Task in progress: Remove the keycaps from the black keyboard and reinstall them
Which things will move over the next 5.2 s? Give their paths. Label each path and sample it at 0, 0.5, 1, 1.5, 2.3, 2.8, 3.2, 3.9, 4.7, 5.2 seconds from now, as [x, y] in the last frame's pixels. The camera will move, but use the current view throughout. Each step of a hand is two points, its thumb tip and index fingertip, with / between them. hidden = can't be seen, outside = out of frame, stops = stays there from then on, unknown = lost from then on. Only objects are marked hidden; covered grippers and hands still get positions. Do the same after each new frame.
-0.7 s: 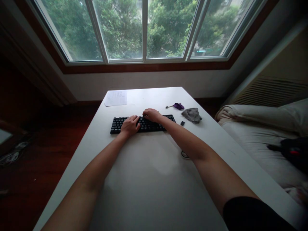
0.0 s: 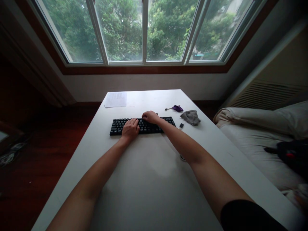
left hand: [139, 126]/[139, 121] [141, 127]/[139, 121] [141, 127]/[139, 121] [140, 127]/[139, 121] [140, 127]/[140, 122] [144, 131]/[144, 124] stops
right hand: [143, 119]/[142, 118] [144, 119]/[142, 118] [143, 119]/[143, 119] [143, 116]/[143, 117] [145, 115]/[143, 116] [146, 115]/[146, 112] [146, 113]/[145, 112] [147, 119]/[146, 118] [142, 110]/[145, 114] [139, 109]/[143, 112]

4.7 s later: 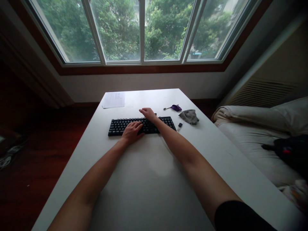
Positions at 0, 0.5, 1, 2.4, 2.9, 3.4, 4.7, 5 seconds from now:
right hand: [140, 110]/[143, 115] [138, 109]/[142, 112] [147, 115]/[146, 113] [149, 119]/[147, 118] [140, 112]/[143, 115] unknown

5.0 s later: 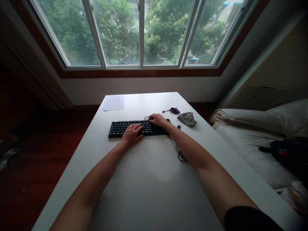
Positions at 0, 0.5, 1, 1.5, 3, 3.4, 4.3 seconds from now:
small black keycap: hidden hidden hidden [149, 113] [151, 121] stops
right hand: [150, 121]/[149, 120] [149, 119]/[149, 120] [143, 109]/[147, 113] [147, 112]/[148, 112] [154, 121]/[151, 119] [151, 124]/[148, 122] [152, 123]/[148, 121]

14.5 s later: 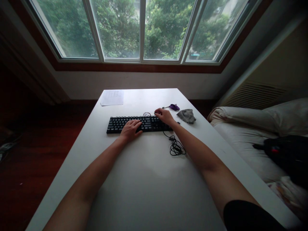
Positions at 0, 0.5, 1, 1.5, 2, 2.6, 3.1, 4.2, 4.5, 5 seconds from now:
black keyboard: [140, 124] [140, 124] [140, 124] [140, 124] [140, 124] [140, 124] [140, 124] [152, 123] [158, 121] [161, 121]
gray cleaning cloth: [186, 116] [186, 116] [186, 116] [186, 116] [186, 116] [186, 116] [186, 116] [182, 108] stops
large black keycap: [179, 123] [179, 123] [179, 123] [179, 123] [179, 123] [179, 123] [178, 124] [183, 115] [189, 117] [190, 116]
left hand: [142, 131]/[143, 123] [141, 131]/[143, 123] [141, 131]/[143, 123] [141, 131]/[143, 123] [141, 131]/[143, 123] [141, 131]/[143, 123] [137, 127]/[138, 121] [131, 131]/[126, 120] [137, 129]/[132, 119] [140, 128]/[134, 118]
right hand: [156, 115]/[155, 113] [159, 115]/[158, 114] [157, 117]/[157, 116] [158, 117]/[157, 116] [156, 112]/[157, 114] [158, 112]/[158, 114] [177, 124]/[178, 122] [186, 117]/[183, 115] [190, 119]/[187, 118] [193, 117]/[188, 115]

